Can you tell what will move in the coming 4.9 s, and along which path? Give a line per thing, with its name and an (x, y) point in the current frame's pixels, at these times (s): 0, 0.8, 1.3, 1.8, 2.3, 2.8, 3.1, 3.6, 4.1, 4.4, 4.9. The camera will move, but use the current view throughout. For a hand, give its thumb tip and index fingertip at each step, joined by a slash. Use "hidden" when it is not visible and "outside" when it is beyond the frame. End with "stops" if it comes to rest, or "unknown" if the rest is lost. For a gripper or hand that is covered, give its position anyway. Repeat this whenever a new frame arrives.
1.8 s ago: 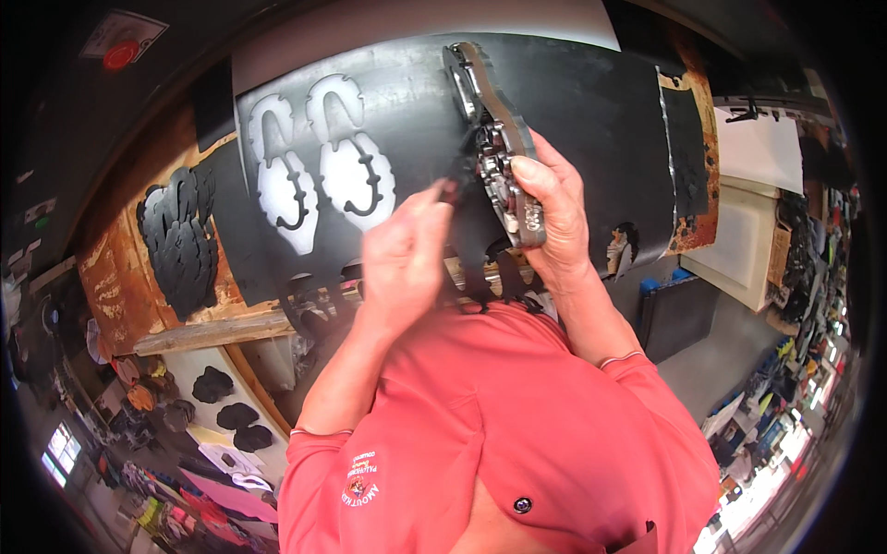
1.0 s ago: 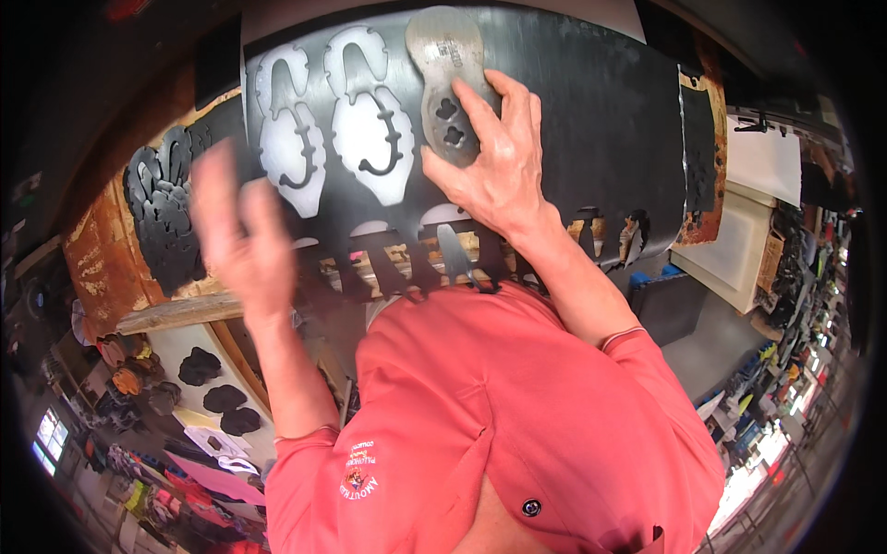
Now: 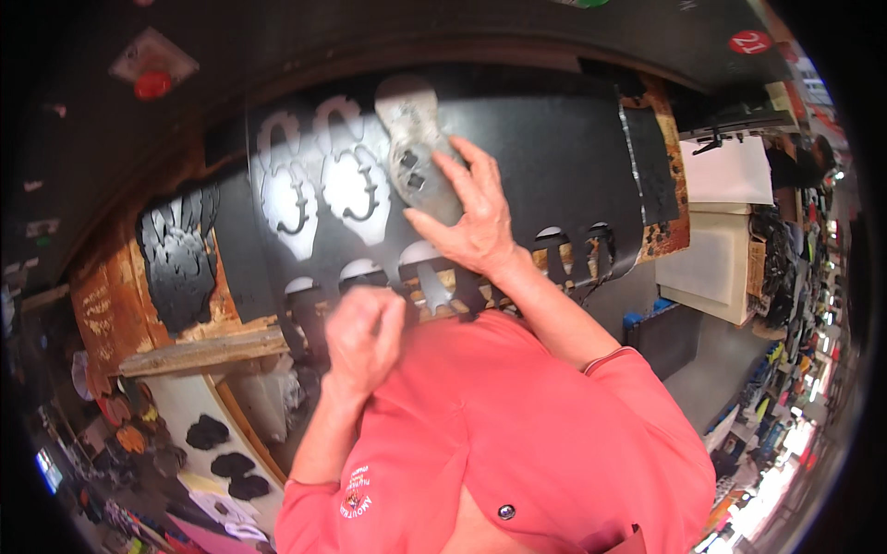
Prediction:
sole-shaped metal cutting die: (416, 145) hidden hidden (431, 188) (416, 137) (462, 135) (469, 136) (475, 132) (478, 131) (478, 132) (468, 135)
black cut-out sole piece: hidden hidden hidden hidden hidden (421, 140) (423, 142) (361, 151) (173, 204) (125, 220) (177, 243)
left hand: (399, 297)/(392, 292) (394, 262)/(385, 272) (397, 260)/(387, 272) (406, 274)/(395, 280) (396, 224)/(391, 192) (425, 213)/(401, 176) (418, 161)/(390, 133) (314, 136)/(338, 145) (137, 216)/(155, 215) (111, 240)/(121, 231) (171, 213)/(159, 203)
right hand: (417, 216)/(439, 155) (607, 154)/(607, 152) (535, 220)/(538, 226) (544, 215)/(545, 217) (406, 197)/(421, 135) (472, 168)/(467, 124) (481, 158)/(470, 120) (491, 160)/(480, 119) (501, 164)/(485, 121) (497, 166)/(483, 120) (483, 171)/(473, 123)

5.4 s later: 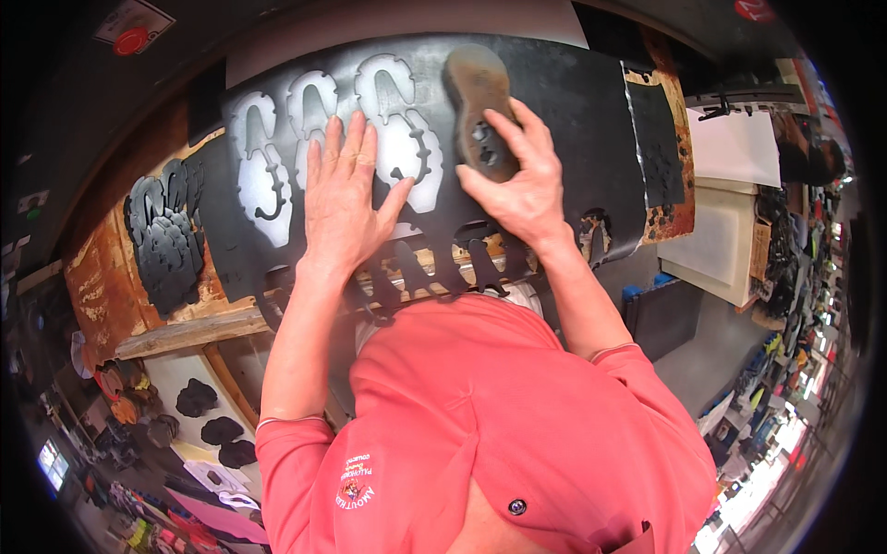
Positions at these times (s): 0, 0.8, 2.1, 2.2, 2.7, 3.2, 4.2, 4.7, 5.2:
sole-shaped metal cutting die: (481, 111) (419, 105) hidden hidden hidden (431, 135) (463, 111) (478, 113) (483, 109)
large black sheet with cutouts: (437, 166) (406, 166) (414, 167) stops
black cut-out sole piece: hidden hidden hidden hidden hidden hidden (454, 139) (370, 133) (174, 213)
left hand: (401, 183)/(368, 126) (354, 177)/(322, 130) (401, 231)/(393, 235) (401, 230)/(393, 235) (401, 231)/(393, 234) (404, 248)/(399, 237) (482, 184)/(455, 177) (342, 163)/(353, 174) (172, 247)/(179, 249)
right hand: (465, 168)/(490, 113) (410, 166)/(420, 108) (577, 158)/(575, 153) (558, 182)/(556, 180) (534, 190)/(537, 192) (520, 184)/(524, 172) (476, 142)/(472, 93) (493, 135)/(485, 92) (499, 135)/(487, 93)

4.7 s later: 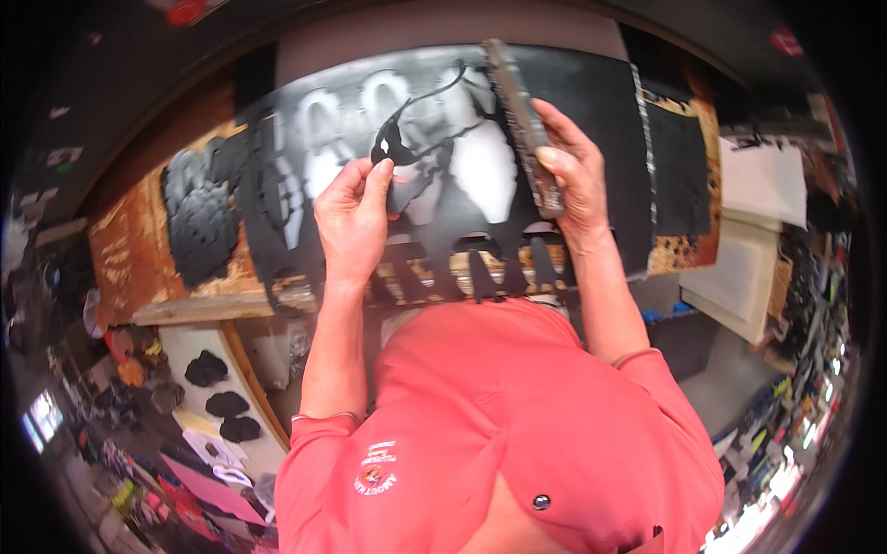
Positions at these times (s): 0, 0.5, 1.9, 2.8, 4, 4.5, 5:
sole-shaped metal cutting die: (524, 127) (528, 124) (526, 109) (530, 142) (530, 142) (534, 108) (570, 123)
black cut-out sole piece: (423, 136) (212, 188) (205, 203) hidden hidden hidden hidden
left hand: (390, 161)/(399, 173) (206, 221)/(213, 224) (369, 154)/(353, 117) (455, 242)/(442, 254) (456, 254)/(440, 263) (476, 159)/(479, 126) (547, 179)/(540, 186)
right hand: (537, 151)/(532, 108) (543, 152)/(534, 109) (513, 164)/(538, 113) (642, 119)/(646, 119) (565, 195)/(577, 175) (526, 160)/(546, 107) (575, 140)/(572, 103)

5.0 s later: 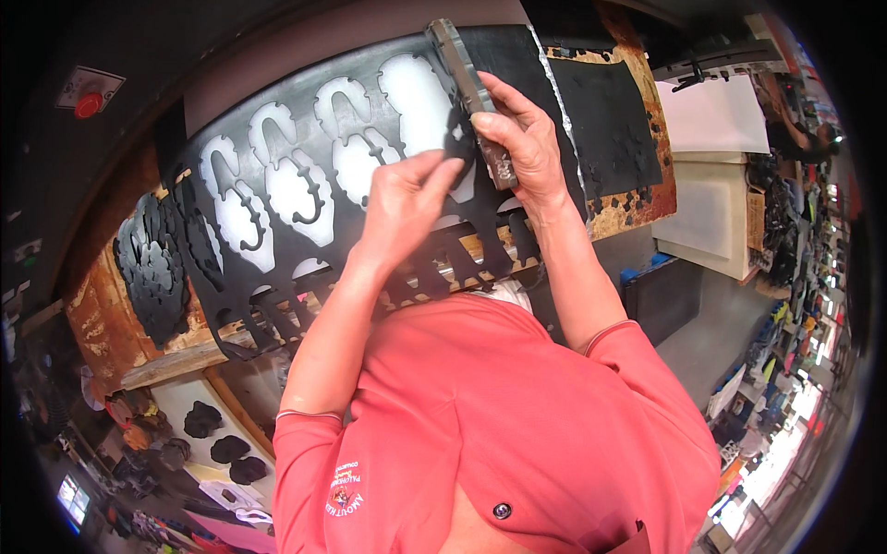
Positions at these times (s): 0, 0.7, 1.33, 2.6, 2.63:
sole-shaped metal cutting die: (471, 102) (489, 98) (496, 96) (507, 89) (499, 87)
black cut-out sole piece: (457, 136) (185, 210) (145, 258) (157, 259) (157, 259)
left hand: (457, 168)/(454, 175) (199, 247)/(204, 241) (174, 258)/(163, 249) (306, 166)/(289, 133) (305, 166)/(288, 133)
right hand: (474, 120)/(471, 81) (501, 112)/(492, 79) (507, 115)/(496, 78) (501, 144)/(526, 98) (491, 143)/(513, 95)

